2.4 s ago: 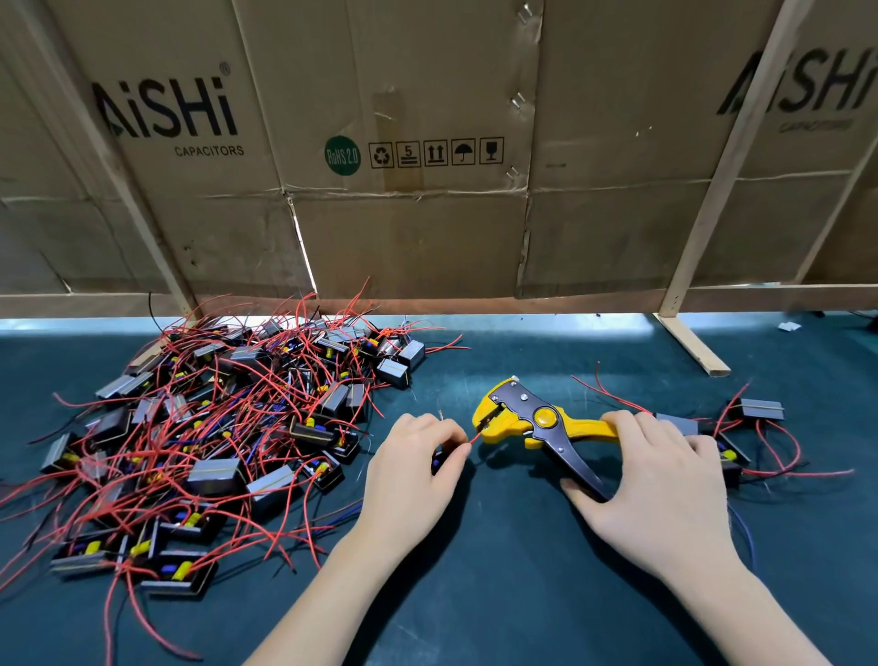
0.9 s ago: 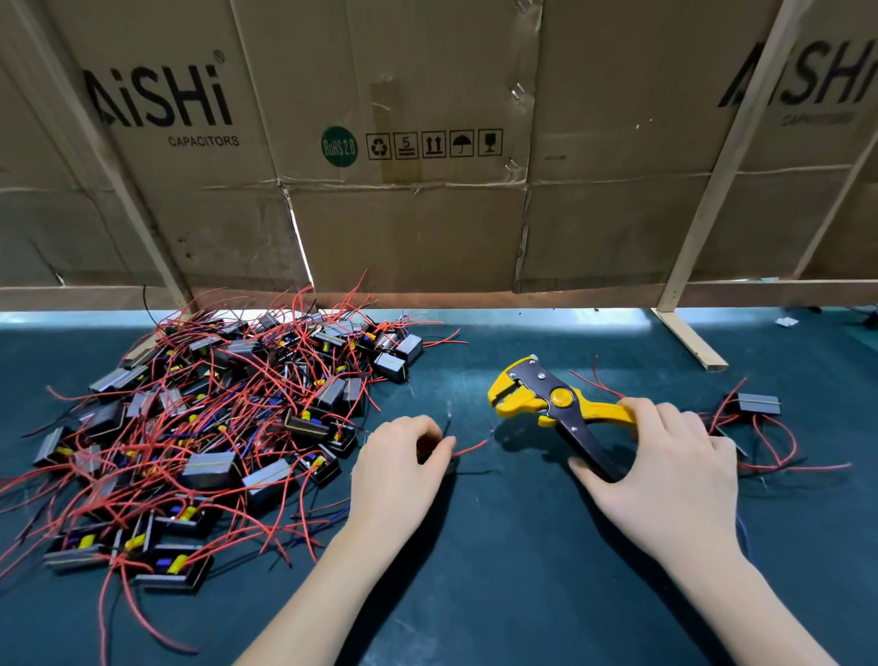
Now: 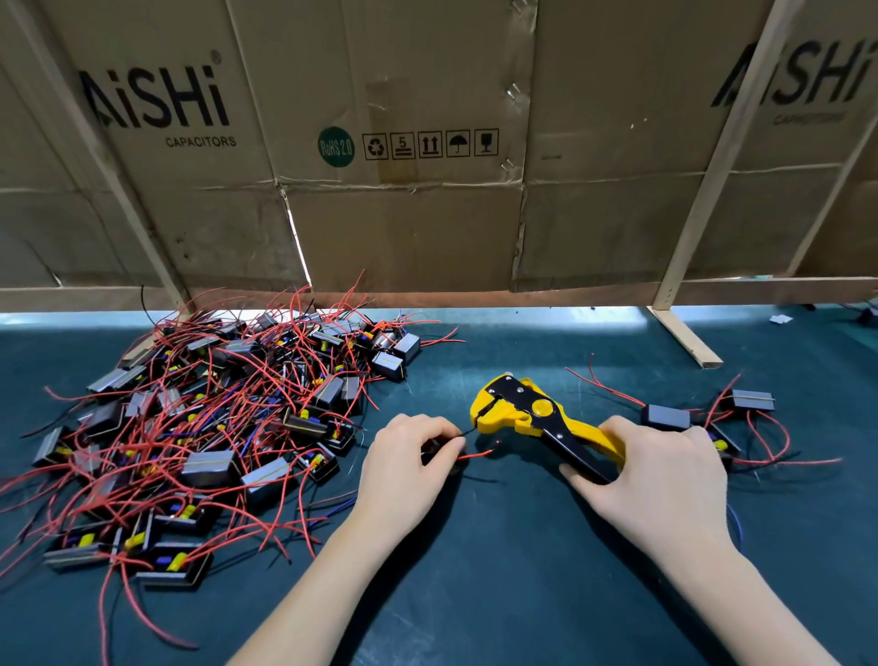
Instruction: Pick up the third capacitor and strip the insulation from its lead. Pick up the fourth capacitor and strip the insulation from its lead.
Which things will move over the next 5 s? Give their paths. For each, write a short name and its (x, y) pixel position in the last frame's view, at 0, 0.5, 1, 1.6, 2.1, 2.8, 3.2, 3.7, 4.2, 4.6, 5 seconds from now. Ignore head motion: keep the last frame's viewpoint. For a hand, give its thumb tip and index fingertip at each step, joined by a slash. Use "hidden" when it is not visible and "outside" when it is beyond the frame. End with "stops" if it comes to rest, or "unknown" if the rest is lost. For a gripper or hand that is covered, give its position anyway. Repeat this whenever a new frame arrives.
yellow and black wire stripper: (543, 411) (571, 383) (572, 376) (591, 405) (601, 371) (581, 378) (574, 386) (566, 393) stops
black capacitor with red and blue leads: (431, 449) (441, 459) (587, 417) stops
black capacitor with red leads: (306, 427) (306, 427) hidden hidden (429, 465) (429, 469) (440, 477) stops
left hand: (461, 434)/(464, 441) (477, 462)/(449, 432) (344, 392)/(320, 373) (294, 376)/(294, 379) (412, 430)/(413, 426) (468, 472)/(476, 463) (470, 474)/(481, 472) (468, 472)/(469, 478) (465, 448)/(468, 447) (456, 440)/(454, 441) (454, 431)/(448, 435)
right hand: (572, 483)/(612, 465) (578, 450)/(629, 407) (574, 439)/(627, 399) (593, 448)/(648, 399) (596, 431)/(649, 385) (582, 445)/(628, 393) (578, 450)/(620, 398) (574, 459)/(614, 403) (568, 460)/(614, 393) (568, 456)/(610, 404) (565, 457)/(610, 418)

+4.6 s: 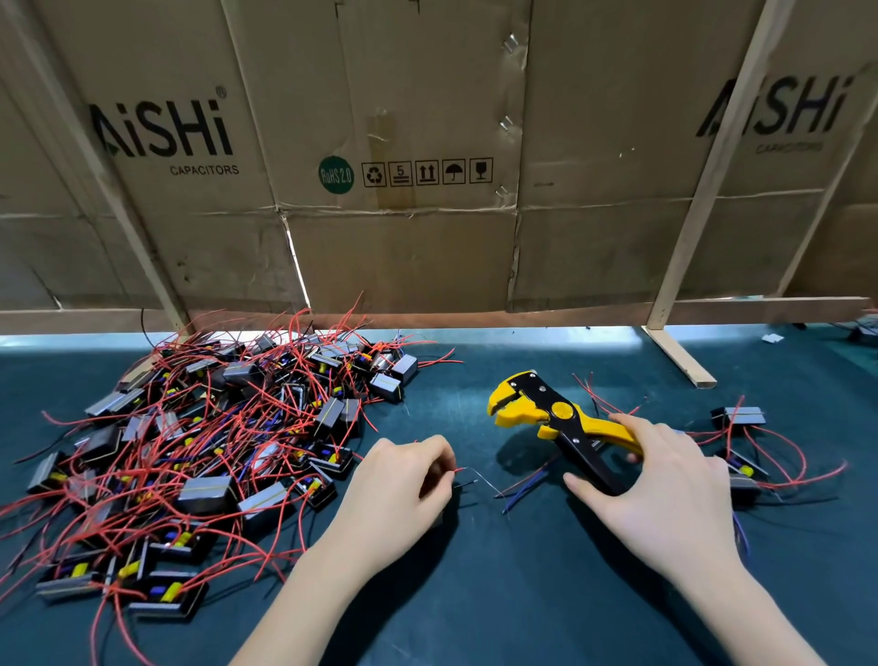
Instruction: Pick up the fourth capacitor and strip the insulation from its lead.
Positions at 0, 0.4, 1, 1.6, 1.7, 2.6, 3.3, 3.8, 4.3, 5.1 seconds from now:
yellow and black wire stripper: (562, 413) (560, 414) (543, 426) (523, 430) (524, 430) (528, 435) (535, 427) (542, 433) (527, 443) (587, 391)
black capacitor with red leads: (436, 506) (438, 506) (440, 506) (442, 516) (441, 516) (442, 513) (436, 511) (433, 505) (435, 504) (447, 489)
left hand: (453, 463)/(452, 464) (451, 454)/(446, 458) (454, 447)/(452, 459) (447, 450)/(450, 465) (447, 449)/(450, 463) (456, 465)/(458, 475) (445, 463)/(446, 457) (460, 468)/(459, 485) (456, 463)/(452, 484) (481, 498)/(460, 455)
right hand: (565, 479)/(606, 426) (563, 480)/(606, 440) (559, 493)/(604, 447) (548, 489)/(585, 450) (548, 488)/(586, 452) (560, 496)/(593, 458) (562, 490)/(603, 448) (575, 500)/(610, 447) (558, 508)/(589, 465) (596, 459)/(649, 415)

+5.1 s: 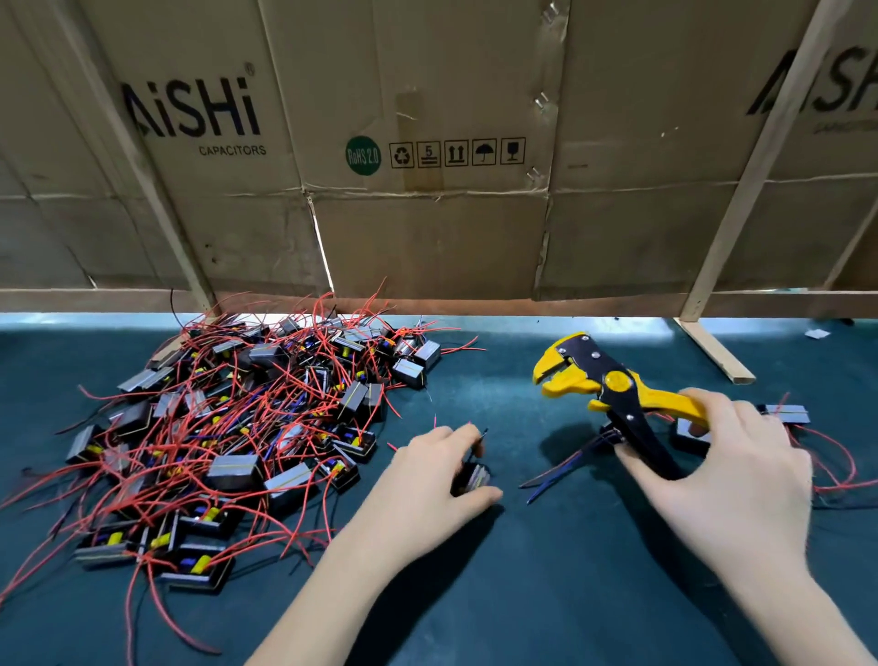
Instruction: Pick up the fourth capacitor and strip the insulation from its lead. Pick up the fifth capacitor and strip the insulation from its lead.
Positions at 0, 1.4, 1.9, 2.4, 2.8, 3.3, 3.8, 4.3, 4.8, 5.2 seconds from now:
yellow and black wire stripper: (619, 383) (503, 429) (632, 382) (633, 370) (626, 381) (611, 394) (574, 418) (561, 427) (562, 431) (569, 420)
black capacitor with red leads: (471, 477) (484, 464) hidden hidden hidden hidden (626, 406) stops
black capacitor with long red leads: (354, 444) hidden (445, 474) (450, 484) (462, 498) (465, 502) (460, 497) (459, 504) stops
left hand: (506, 488)/(485, 444) (452, 461)/(448, 448) (471, 490)/(462, 485) (449, 426)/(402, 466) (480, 452)/(480, 461) (476, 439)/(484, 452) (491, 453)/(498, 462) (486, 451)/(493, 468) (488, 457)/(493, 475) (482, 455)/(482, 449)
right hand: (626, 453)/(686, 409) (514, 496)/(486, 519) (618, 415)/(579, 440) (602, 477)/(598, 420) (605, 456)/(636, 406) (613, 464)/(663, 429) (595, 480)/(631, 441) (594, 492)/(620, 449) (601, 506)/(627, 463) (597, 479)/(631, 427)

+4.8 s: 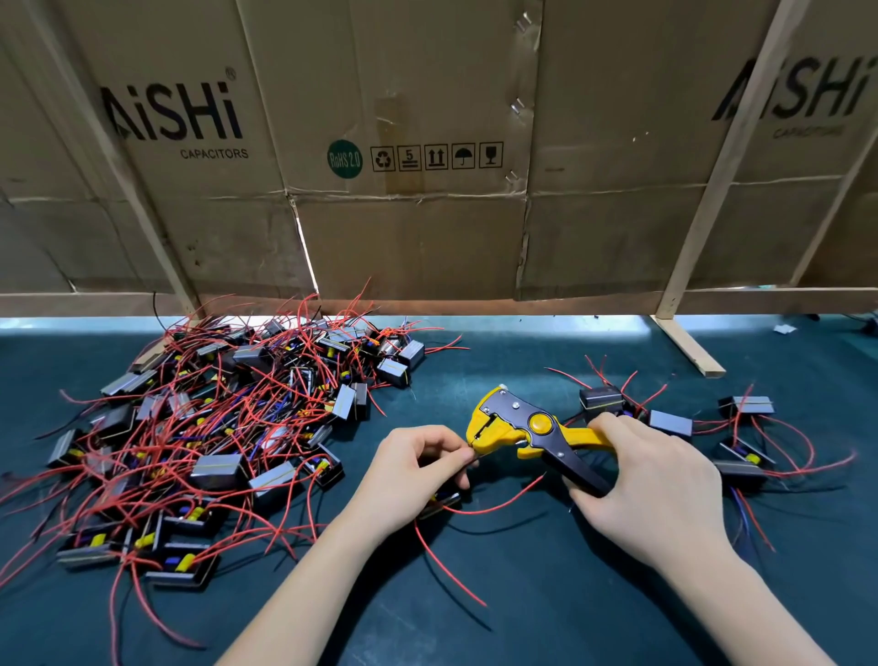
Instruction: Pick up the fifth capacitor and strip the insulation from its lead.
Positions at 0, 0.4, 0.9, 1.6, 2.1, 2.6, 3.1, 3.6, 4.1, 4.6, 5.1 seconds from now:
yellow and black wire stripper: (540, 426) (547, 415) (559, 414) (546, 417) (531, 419) (524, 420) (526, 422) (529, 422) (608, 380) (551, 409) (468, 508)
black capacitor with long red leads: (440, 497) (440, 498) (433, 480) (431, 474) hidden hidden hidden hidden (462, 464) (550, 435) (550, 435)
black capacitor with red and black leads: (343, 402) (343, 402) (343, 402) (343, 402) (343, 402) (343, 402) (343, 402) (343, 402) (343, 402) (343, 402) (414, 404)
left hand: (469, 451)/(474, 469) (463, 450)/(463, 444) (454, 447)/(456, 450) (450, 438)/(455, 441) (453, 440)/(461, 445) (454, 440)/(459, 454) (454, 441)/(462, 454) (456, 446)/(462, 451) (459, 457)/(459, 435) (344, 411)/(320, 380) (409, 425)/(413, 419)
right hand: (578, 496)/(602, 454) (575, 470)/(605, 420) (575, 473)/(609, 430) (566, 477)/(597, 430) (554, 480)/(584, 430) (553, 472)/(586, 413) (558, 484)/(585, 451) (559, 479)/(590, 440) (599, 432)/(649, 399) (535, 474)/(551, 439) (480, 575)/(482, 510)

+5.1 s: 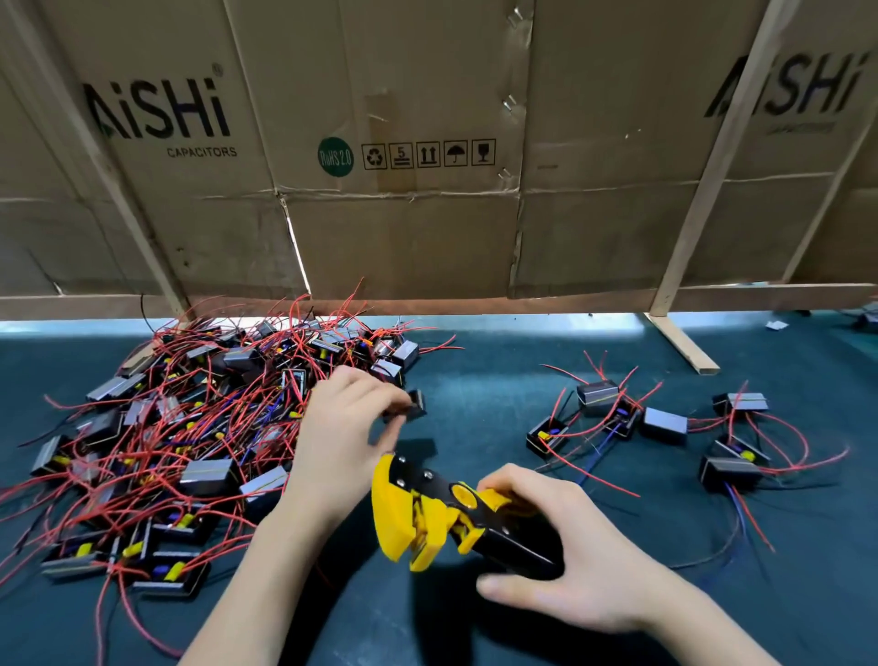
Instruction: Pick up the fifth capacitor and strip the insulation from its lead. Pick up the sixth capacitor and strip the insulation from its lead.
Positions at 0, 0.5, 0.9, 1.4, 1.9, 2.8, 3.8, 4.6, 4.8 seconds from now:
yellow and black wire stripper: (464, 511) (482, 635) (480, 544) (479, 535) (483, 422) (528, 393) (545, 406) (535, 416) (536, 416)
black capacitor with red and black leads: (407, 405) (435, 450) (421, 438) stops
left hand: (403, 426)/(407, 420) (455, 451)/(442, 444) (431, 443)/(418, 434) (361, 380)/(371, 386) (527, 443)/(514, 439) (454, 419)/(461, 409) (451, 442)/(454, 468) stops
right hand: (476, 578)/(477, 512) (466, 532)/(508, 547) (492, 607)/(496, 502) (542, 595)/(538, 514) (497, 480)/(494, 469) (538, 508)/(489, 468) (554, 467)/(600, 419) (551, 473)/(583, 432) (551, 472)/(580, 432)

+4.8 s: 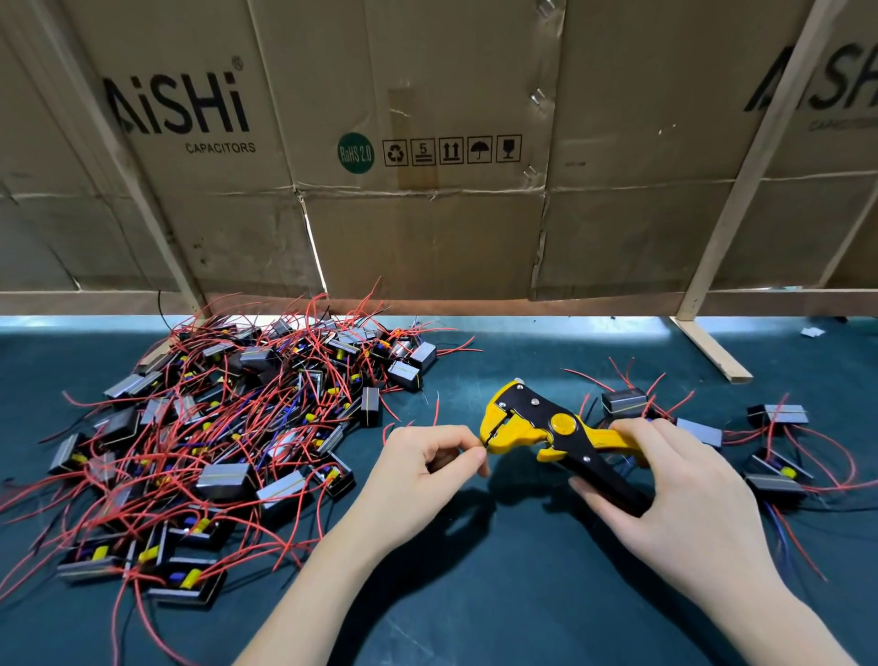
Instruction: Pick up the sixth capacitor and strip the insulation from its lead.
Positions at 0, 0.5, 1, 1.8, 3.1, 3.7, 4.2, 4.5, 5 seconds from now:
yellow and black wire stripper: (562, 426) (559, 434) (558, 433) (591, 408) (574, 413) (573, 416) (594, 401) (641, 377) (652, 369)
black capacitor with red and black leads: (442, 450) (442, 450) (442, 450) (442, 450) hidden hidden (445, 515) (456, 515) (603, 505)
left hand: (479, 453)/(484, 479) (473, 464)/(463, 487) (472, 466)/(466, 490) (443, 420)/(431, 414) (483, 444)/(487, 459) (477, 443)/(482, 457) (470, 432)/(468, 416) (460, 460)/(442, 471) (395, 454)/(359, 441)
right hand: (580, 485)/(609, 444) (577, 494)/(605, 457) (574, 490)/(604, 454) (599, 458)/(644, 420) (583, 472)/(629, 430) (585, 473)/(627, 439) (600, 452)/(650, 420) (620, 431)/(662, 403) (632, 431)/(669, 391)

